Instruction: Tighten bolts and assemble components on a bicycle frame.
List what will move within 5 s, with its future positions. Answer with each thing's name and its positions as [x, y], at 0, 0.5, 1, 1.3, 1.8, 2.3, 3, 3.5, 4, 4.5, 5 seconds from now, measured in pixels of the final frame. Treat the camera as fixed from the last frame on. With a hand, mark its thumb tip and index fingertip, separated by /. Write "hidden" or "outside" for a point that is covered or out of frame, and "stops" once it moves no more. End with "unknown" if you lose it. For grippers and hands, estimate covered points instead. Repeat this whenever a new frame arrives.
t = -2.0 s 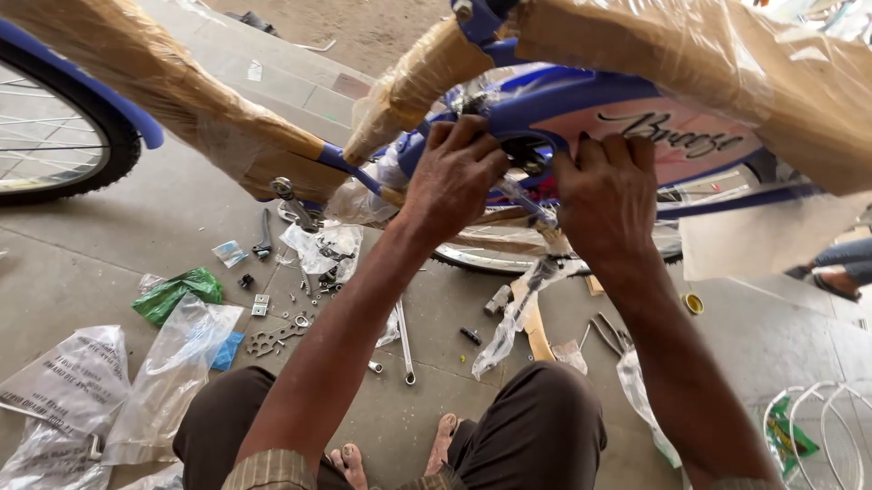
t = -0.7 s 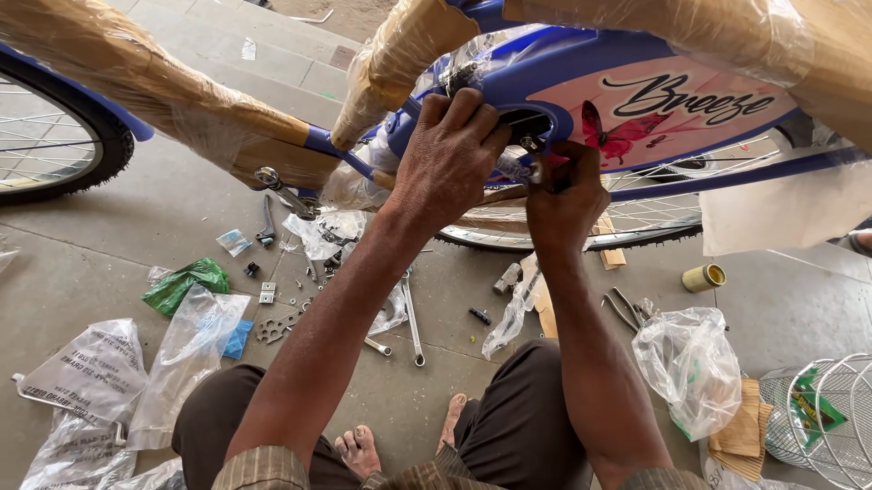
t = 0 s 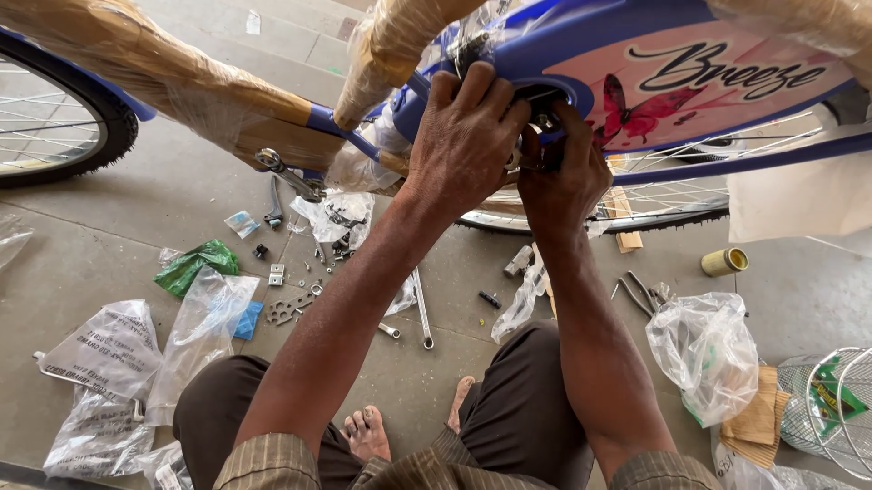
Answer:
blue bicycle wrapped in cardboard: [525, 61] [525, 61] [525, 61] [525, 61] [525, 61] [525, 61] [525, 61] [525, 61] [525, 61] [525, 61] [500, 80]
small open-ended spanner: [607, 167] [654, 183] [560, 164] [553, 165] [523, 168] [529, 158] [523, 170] [560, 197] [552, 153] [652, 189] [707, 217]
left hand: [513, 133]/[518, 106] [506, 145]/[515, 123] [496, 156]/[494, 128] [509, 156]/[504, 131] [508, 166]/[503, 124] [506, 165]/[516, 132] [505, 165]/[515, 127] [504, 163]/[515, 135] [512, 169]/[518, 139] [514, 167]/[517, 138] [503, 151]/[508, 138]
right hand: [525, 123]/[560, 103] [641, 136]/[633, 139] [569, 150]/[561, 143] [569, 140]/[567, 142] [536, 148]/[529, 132] [540, 130]/[554, 137] [531, 139]/[546, 130] [559, 149]/[557, 138] [586, 179]/[582, 153] [621, 160]/[613, 166] [730, 198]/[749, 180]

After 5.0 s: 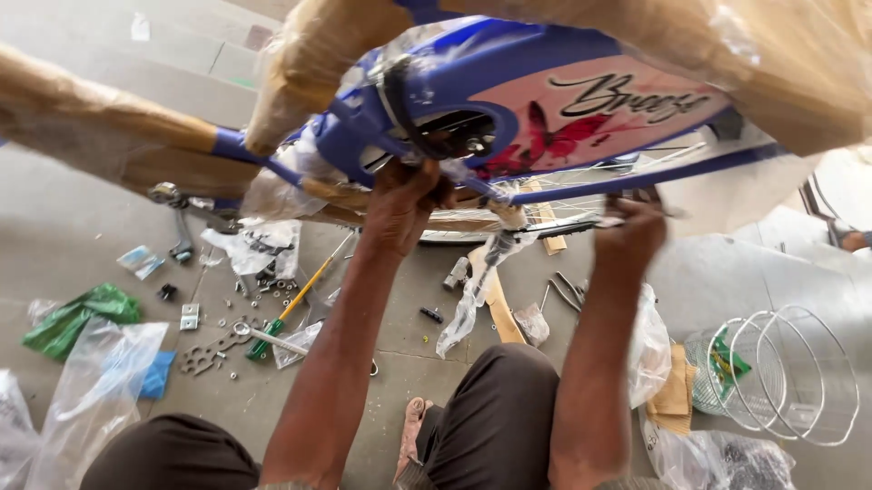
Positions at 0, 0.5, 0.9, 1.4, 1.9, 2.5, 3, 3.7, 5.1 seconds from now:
blue bicycle wrapped in cardboard: [429, 95] [430, 102] [434, 103] [432, 100] [432, 104] [429, 104] [484, 58] [413, 103] [439, 104]
small open-ended spanner: [631, 218] [649, 196] [640, 202] [635, 203] [631, 204] hidden hidden hidden [473, 164]
left hand: [438, 165]/[443, 150] [436, 158]/[446, 150] [432, 165]/[445, 144] [436, 164]/[446, 163] [434, 163]/[446, 160] [441, 183]/[438, 164] [438, 146]/[440, 121] [416, 173]/[411, 167] [398, 118]/[320, 111]
right hand: [650, 200]/[664, 183] [669, 160]/[671, 138] [651, 168]/[651, 157] [680, 168]/[688, 153] [642, 174]/[674, 159] [641, 180]/[659, 168] [459, 193]/[472, 149] [459, 195]/[450, 162] [466, 190]/[470, 166]

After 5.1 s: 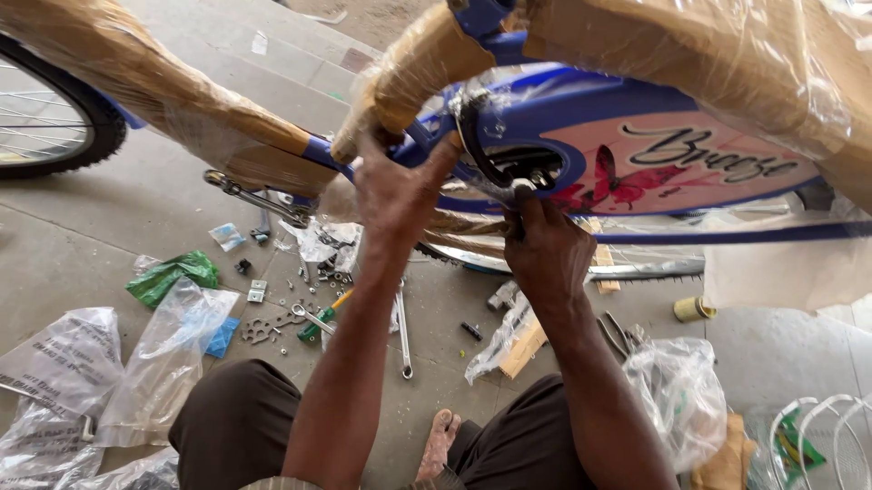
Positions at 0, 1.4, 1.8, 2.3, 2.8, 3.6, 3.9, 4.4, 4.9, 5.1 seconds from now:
blue bicycle wrapped in cardboard: [497, 129] [477, 151] [485, 126] stops
long ring spanner: [403, 331] [405, 318] [407, 322] [372, 286] [418, 287] [499, 265] [514, 231] [572, 216] [577, 214] [587, 217]
small open-ended spanner: [522, 189] [384, 397] stops
left hand: [457, 139]/[387, 127] [461, 150]/[420, 141] [447, 148]/[405, 155] [442, 132]/[419, 145] [438, 131]/[409, 114] [438, 122]/[399, 132] [436, 127]/[408, 119] [438, 134]/[412, 134] [434, 128]/[405, 121] [435, 128]/[410, 121]
right hand: [513, 214]/[519, 191] [394, 371]/[406, 359] [402, 350]/[407, 354] [402, 333]/[397, 292] [436, 295]/[437, 268] [530, 325]/[537, 294] [557, 289]/[565, 262] [595, 292]/[593, 287] [610, 299]/[608, 285] [617, 296]/[613, 290]

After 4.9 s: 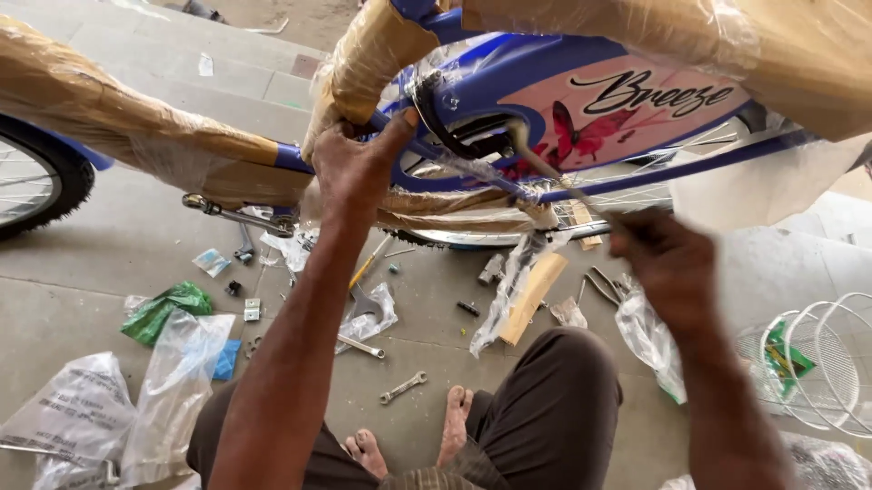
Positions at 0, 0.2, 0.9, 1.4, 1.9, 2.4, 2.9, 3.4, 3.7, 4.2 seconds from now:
long ring spanner: [564, 182] [572, 183] [611, 242] [391, 373] hidden hidden hidden hidden hidden hidden
left hand: [411, 119]/[381, 116] [413, 119]/[386, 115] [425, 128]/[382, 115] [440, 204]/[433, 190] [502, 192]/[500, 182] [494, 170]/[493, 161] [490, 178]/[489, 164] stops
right hand: [607, 260]/[603, 247] [613, 257]/[608, 252] [640, 262]/[639, 254] [433, 364]/[433, 356] [524, 185]/[532, 180] [497, 160]/[511, 154] [509, 159]/[520, 168] stops

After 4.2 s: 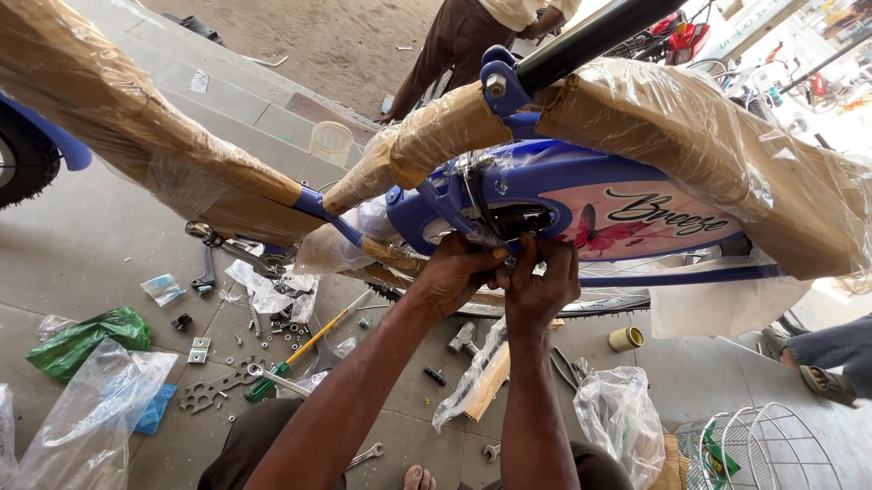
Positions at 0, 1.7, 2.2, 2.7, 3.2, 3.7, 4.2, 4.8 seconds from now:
small open-ended spanner: [364, 456] [364, 456] [364, 456] [383, 430] [381, 398] [576, 234] [541, 204] [518, 237]
left hand: [503, 254]/[508, 242] [509, 259]/[516, 242] [504, 260]/[504, 256] [478, 264]/[479, 273] [496, 251]/[496, 235] [503, 242]/[506, 221] [504, 219]/[504, 216] [502, 215]/[495, 213]
right hand: [526, 237]/[537, 245] [532, 243]/[545, 241] [539, 284]/[544, 281] [358, 460]/[356, 450] [394, 411]/[388, 403] [630, 251]/[615, 237] [592, 207]/[568, 190] [503, 265]/[493, 262]

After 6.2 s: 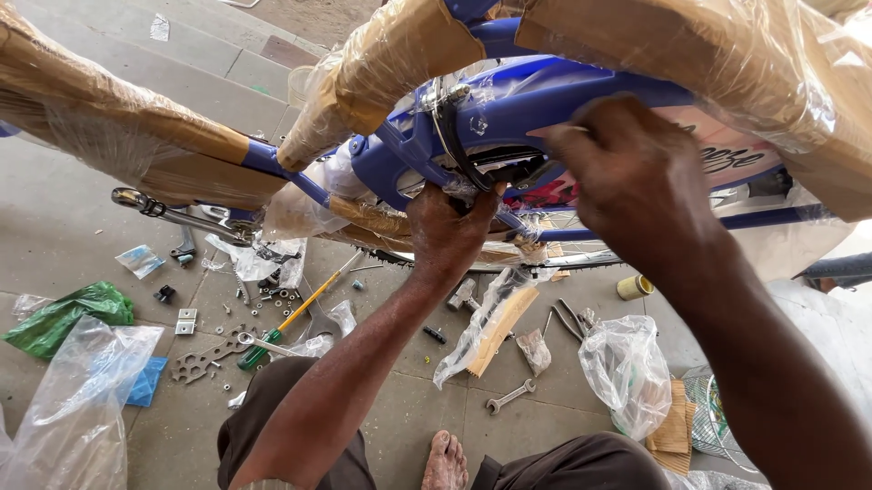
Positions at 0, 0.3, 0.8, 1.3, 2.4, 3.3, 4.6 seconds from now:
small open-ended spanner: [548, 163] [541, 207] [524, 236] [528, 176] [572, 192] [501, 213] hidden
left hand: [499, 186]/[479, 173] [498, 186]/[481, 175] [493, 186]/[477, 175] [494, 189]/[475, 175] [499, 192]/[487, 180] [503, 238]/[516, 215] [359, 130]/[341, 126]
right hand: [581, 166]/[557, 144] [568, 235]/[557, 234] [563, 253]/[550, 248] [563, 151]/[548, 142] [586, 192]/[590, 189] [514, 252]/[502, 244] [453, 175]/[451, 130]

